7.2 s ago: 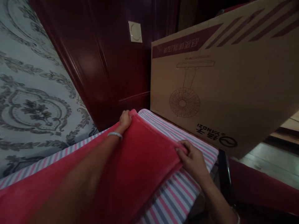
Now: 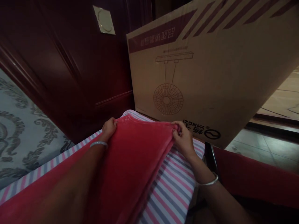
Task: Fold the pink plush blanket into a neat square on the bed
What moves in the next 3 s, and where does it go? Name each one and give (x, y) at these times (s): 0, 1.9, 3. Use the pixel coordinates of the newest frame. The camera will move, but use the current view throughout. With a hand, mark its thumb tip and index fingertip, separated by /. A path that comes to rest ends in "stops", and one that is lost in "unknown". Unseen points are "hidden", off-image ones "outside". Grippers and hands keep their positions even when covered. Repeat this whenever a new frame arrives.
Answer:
pink plush blanket: (110, 177) outside hidden

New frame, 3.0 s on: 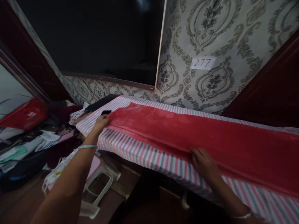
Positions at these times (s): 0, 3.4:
pink plush blanket: (201, 137) (207, 142)
left hand: (111, 120)/(110, 121) (128, 102)/(125, 104)
right hand: (192, 154)/(187, 150) (218, 130)/(220, 126)

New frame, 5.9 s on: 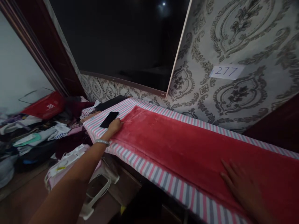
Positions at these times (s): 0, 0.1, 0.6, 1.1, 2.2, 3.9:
pink plush blanket: (206, 152) (206, 154) (209, 157) (199, 158) (210, 161) (191, 140)
left hand: (122, 123)/(121, 124) (122, 123)/(120, 123) (120, 130)/(115, 131) (117, 129)/(113, 133) (114, 129)/(113, 128) unknown
right hand: (221, 173)/(218, 160) (222, 172)/(220, 160) (182, 171)/(178, 161) (143, 151)/(140, 145) (160, 158)/(157, 150) (292, 217)/(272, 193)

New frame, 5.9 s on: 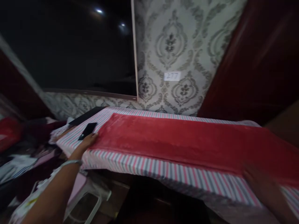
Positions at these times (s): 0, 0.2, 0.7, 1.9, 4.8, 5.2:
pink plush blanket: (178, 142) (176, 141) (178, 140) (158, 134) (181, 141) (176, 141)
left hand: (99, 134)/(97, 136) (99, 136)/(97, 137) (107, 141)/(107, 135) (130, 148)/(134, 145) (142, 145)/(143, 138) (134, 146)/(130, 138)

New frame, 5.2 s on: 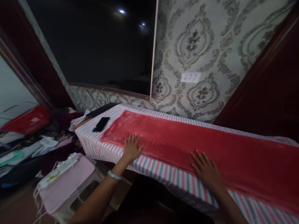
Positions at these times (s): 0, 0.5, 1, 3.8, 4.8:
pink plush blanket: (187, 146) (183, 142) (185, 142) (206, 150) (223, 155)
left hand: (142, 145)/(139, 136) (118, 138)/(113, 132) (122, 133)/(121, 126) (151, 115)/(148, 115) (161, 146)/(165, 143)
right hand: (194, 165)/(191, 154) (194, 166)/(191, 155) (194, 166)/(191, 155) (205, 158)/(206, 149) (192, 148)/(189, 142)

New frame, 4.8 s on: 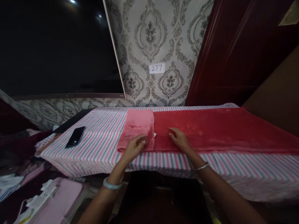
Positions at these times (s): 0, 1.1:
left hand: (143, 140)/(146, 136) (129, 150)/(128, 139)
right hand: (170, 133)/(168, 128) (156, 127)/(155, 120)

